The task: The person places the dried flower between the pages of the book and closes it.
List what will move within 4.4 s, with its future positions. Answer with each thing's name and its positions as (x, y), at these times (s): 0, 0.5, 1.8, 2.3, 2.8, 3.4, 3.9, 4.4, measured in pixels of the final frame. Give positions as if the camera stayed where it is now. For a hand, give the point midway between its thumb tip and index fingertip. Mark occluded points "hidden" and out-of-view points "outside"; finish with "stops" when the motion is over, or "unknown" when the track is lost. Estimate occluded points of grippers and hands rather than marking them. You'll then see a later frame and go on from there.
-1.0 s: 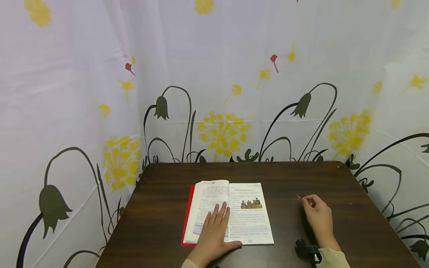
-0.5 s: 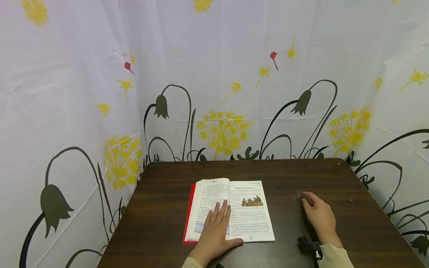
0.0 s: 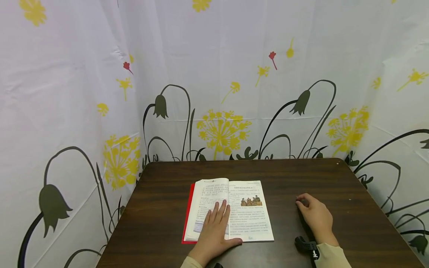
small dried flower: (298, 198) (293, 196) (296, 202) (297, 202) (295, 204) (295, 203) (282, 197) hidden
right hand: (287, 199) (286, 196) (291, 199) (289, 203) (287, 205) (289, 204) (272, 198) unknown

